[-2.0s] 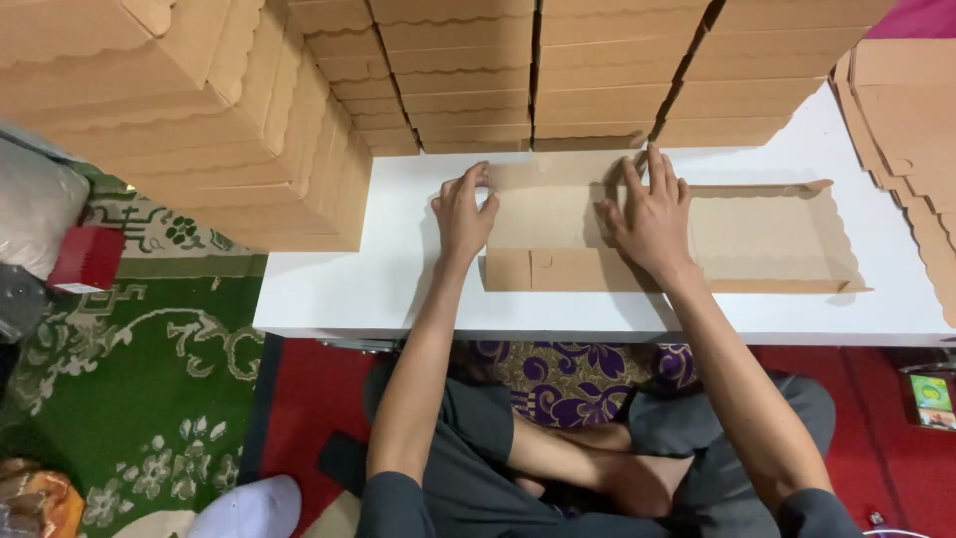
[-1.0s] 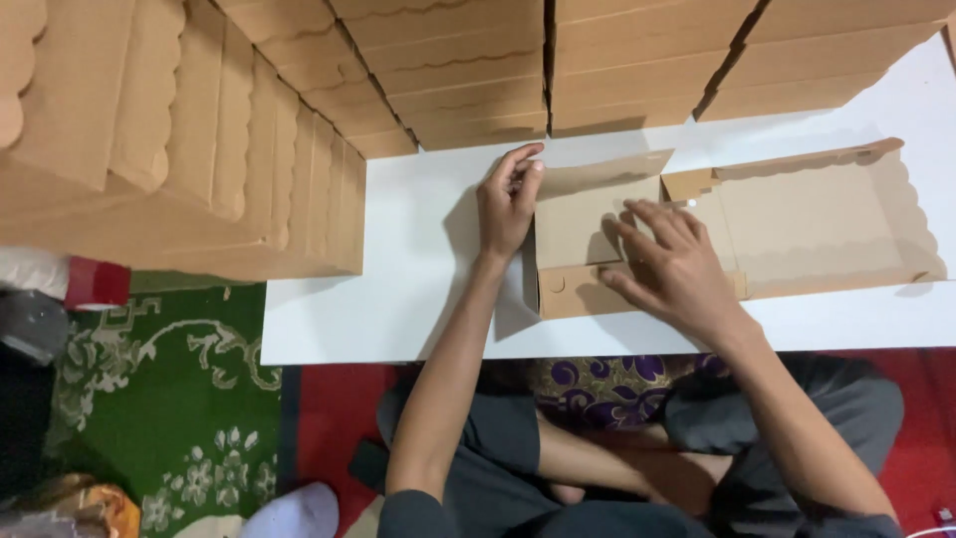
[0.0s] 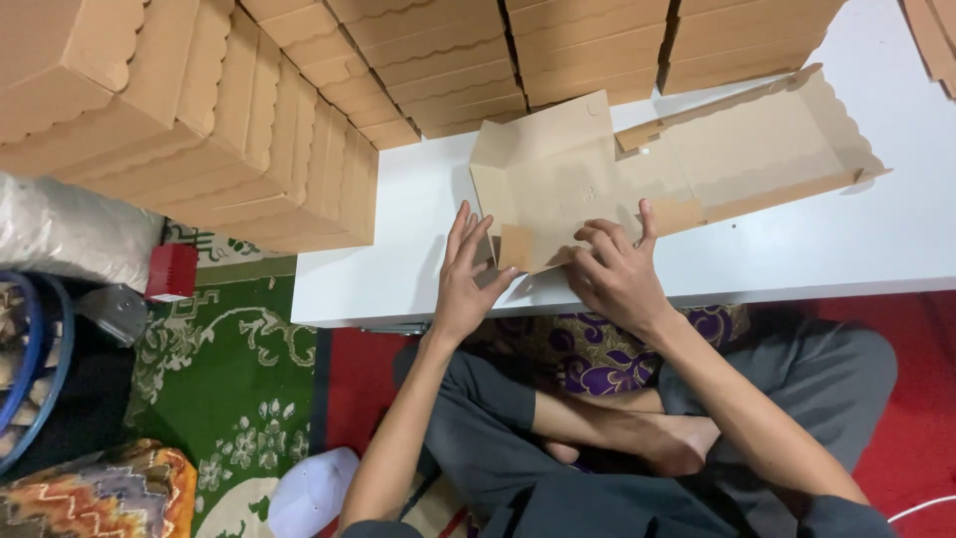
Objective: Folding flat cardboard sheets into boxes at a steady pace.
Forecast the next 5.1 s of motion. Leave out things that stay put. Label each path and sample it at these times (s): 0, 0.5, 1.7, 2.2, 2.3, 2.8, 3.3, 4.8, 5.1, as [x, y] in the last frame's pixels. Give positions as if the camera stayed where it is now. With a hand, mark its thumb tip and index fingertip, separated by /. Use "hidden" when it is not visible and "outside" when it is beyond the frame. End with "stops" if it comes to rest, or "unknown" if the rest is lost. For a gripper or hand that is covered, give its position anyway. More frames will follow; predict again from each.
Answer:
brown cardboard box with scalloped lid: [650, 179] [669, 168] [669, 165] [668, 166] [667, 167] [667, 168] [665, 168] [659, 173] [658, 171]
left hand: [518, 269]/[493, 216] [540, 253]/[536, 248] [533, 255]/[546, 235] [534, 256]/[543, 237] [533, 256]/[543, 236] [532, 255]/[544, 239] [532, 256]/[546, 239] [525, 267]/[544, 247] [523, 264]/[549, 244]
right hand: [567, 263]/[571, 257] [548, 261]/[542, 260] [553, 247]/[549, 250] [551, 253]/[548, 256] [552, 252]/[549, 255] [551, 255]/[546, 256] [550, 254]/[547, 254] [547, 261]/[542, 260] [547, 256]/[550, 256]

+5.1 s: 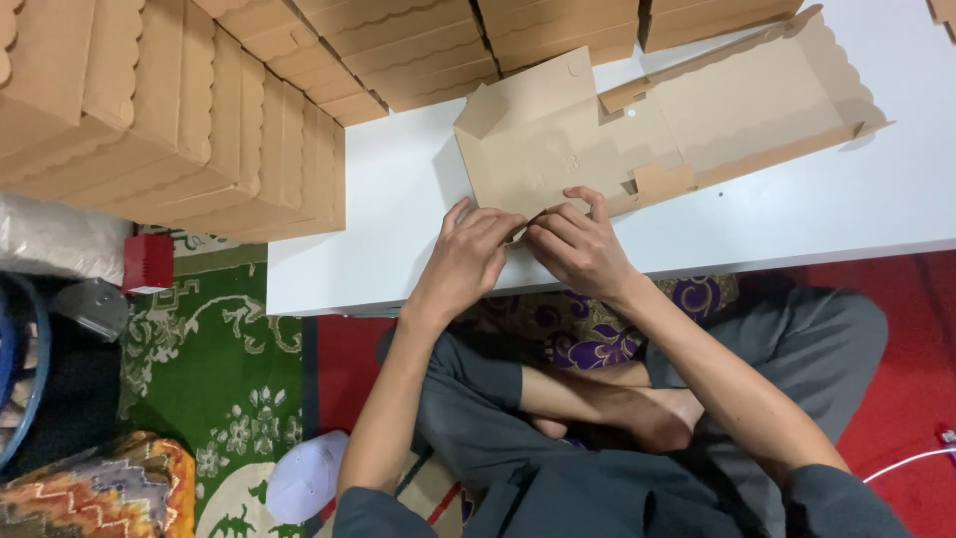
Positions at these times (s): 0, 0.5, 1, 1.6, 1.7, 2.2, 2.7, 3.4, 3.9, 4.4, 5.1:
brown cardboard box with scalloped lid: [642, 136] [642, 137] [643, 137] [644, 137] [643, 137] [643, 137] [645, 135] [640, 142] [642, 148] [635, 145] [592, 148]
left hand: [501, 243]/[528, 221] [501, 248]/[526, 225] [514, 248]/[526, 221] [515, 246]/[521, 226] [514, 244]/[517, 231] [514, 245]/[516, 239] [511, 242]/[512, 244] [517, 251]/[515, 248] [503, 254]/[501, 258] [554, 247]/[561, 222] [591, 228]/[587, 226]
right hand: [527, 234]/[530, 234] [528, 228]/[535, 231] [526, 228]/[536, 221] [527, 233]/[539, 235] [526, 235]/[538, 237] [526, 235]/[539, 240] [528, 235]/[540, 240] [527, 241]/[526, 240] [515, 241]/[521, 244] [700, 195]/[706, 177] [642, 201]/[633, 200]

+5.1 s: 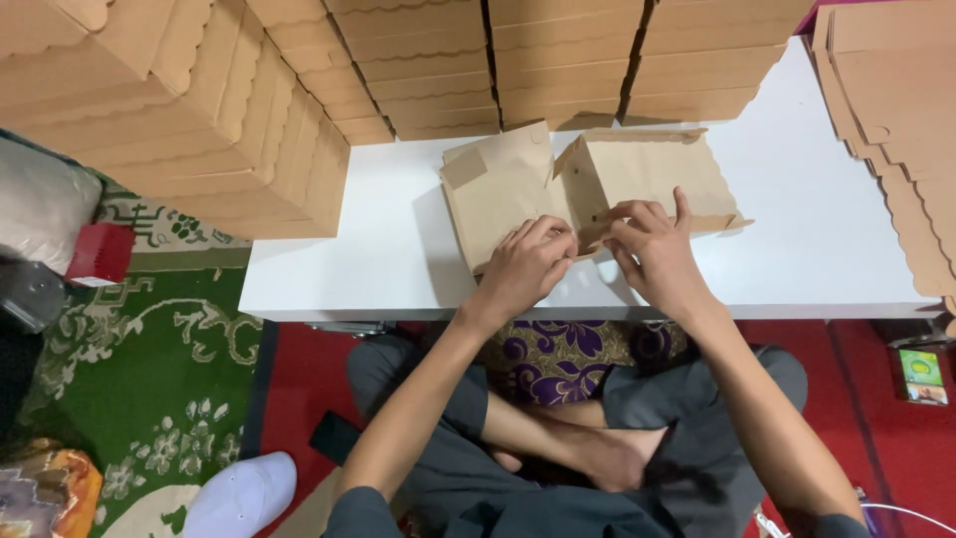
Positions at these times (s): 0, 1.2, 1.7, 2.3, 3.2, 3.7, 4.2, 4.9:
brown cardboard box with scalloped lid: [575, 194] [561, 183] [556, 186] [552, 189] stops
left hand: [569, 262]/[566, 259] [571, 234]/[573, 233] [563, 233]/[568, 235] [554, 243]/[559, 241] stops
right hand: [612, 245]/[605, 243] [575, 236]/[585, 231] [568, 249]/[573, 242] [569, 255]/[562, 255] [572, 247]/[570, 252] stops

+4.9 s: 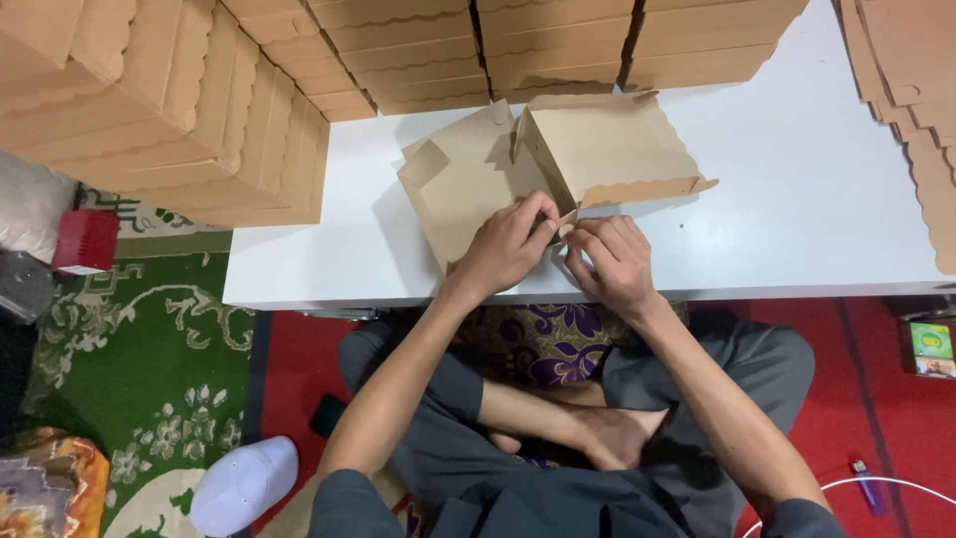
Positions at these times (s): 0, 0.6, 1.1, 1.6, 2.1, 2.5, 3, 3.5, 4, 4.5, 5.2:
brown cardboard box with scalloped lid: [541, 169] [538, 171] [538, 170] [539, 172] [547, 176] [550, 183] [576, 218] [589, 183] [531, 163] [535, 158] [521, 159]
left hand: [555, 221]/[554, 223] [550, 227]/[552, 223] [557, 249]/[556, 227] [557, 239]/[562, 230] [558, 153]/[557, 153] [540, 121]/[540, 118] [575, 137]/[584, 130] [514, 219]/[519, 204] [475, 224]/[492, 221] [646, 212]/[633, 177] [621, 173]/[628, 169]
right hand: [575, 234]/[571, 236] [570, 231]/[566, 234] [571, 226]/[573, 216] [575, 230]/[572, 228] [573, 230]/[577, 239] [585, 241]/[575, 241] [615, 272]/[645, 291] [686, 123]/[650, 122] [696, 124]/[672, 121] [686, 190]/[678, 180] [655, 211]/[652, 196]

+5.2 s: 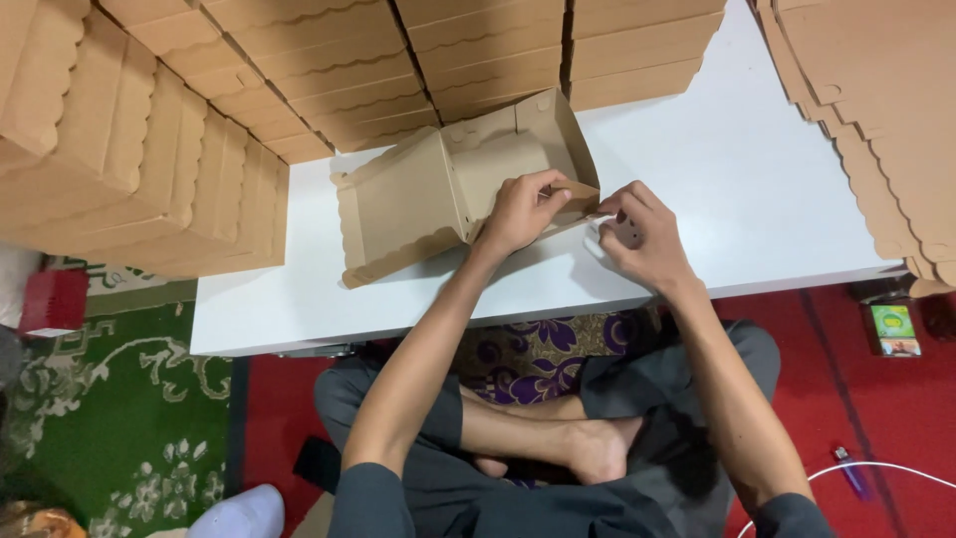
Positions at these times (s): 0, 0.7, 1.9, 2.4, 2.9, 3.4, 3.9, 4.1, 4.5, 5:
left hand: [568, 191]/[574, 188] [590, 199]/[599, 190] [599, 225]/[605, 205] [587, 225]/[590, 216] [489, 239]/[481, 232] [480, 246]/[482, 243] [484, 234]/[487, 231] stops
right hand: [602, 226]/[598, 211] [596, 217]/[597, 223] [608, 217]/[607, 196] [606, 221]/[611, 221] [589, 223]/[591, 211] [499, 253]/[499, 238] [503, 242]/[504, 245] stops

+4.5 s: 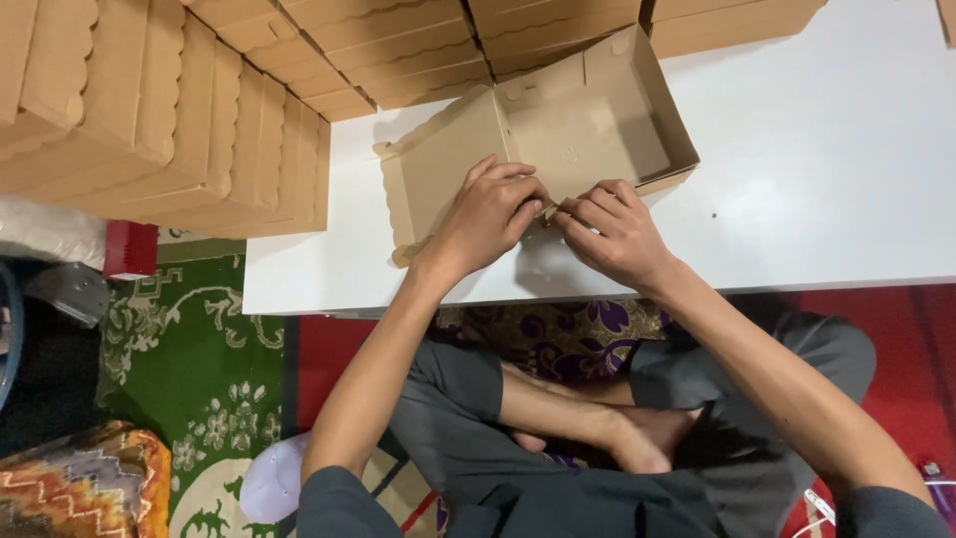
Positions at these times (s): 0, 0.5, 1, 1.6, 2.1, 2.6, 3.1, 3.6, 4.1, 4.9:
left hand: [540, 205]/[544, 205] [535, 206]/[540, 210] [552, 203]/[558, 204] [539, 224]/[543, 215] [538, 227]/[546, 217] [546, 225]/[552, 214] [549, 231]/[554, 213] [544, 228]/[547, 210] [546, 222]/[550, 215] [558, 232]/[544, 222]
right hand: [559, 215]/[558, 220] [558, 218]/[559, 223] [560, 212]/[562, 217] [563, 208]/[568, 216] [564, 211]/[566, 212] [566, 210]/[566, 214] [566, 209]/[568, 215] [567, 218]/[562, 204] [571, 213]/[566, 206] [667, 199]/[668, 173]

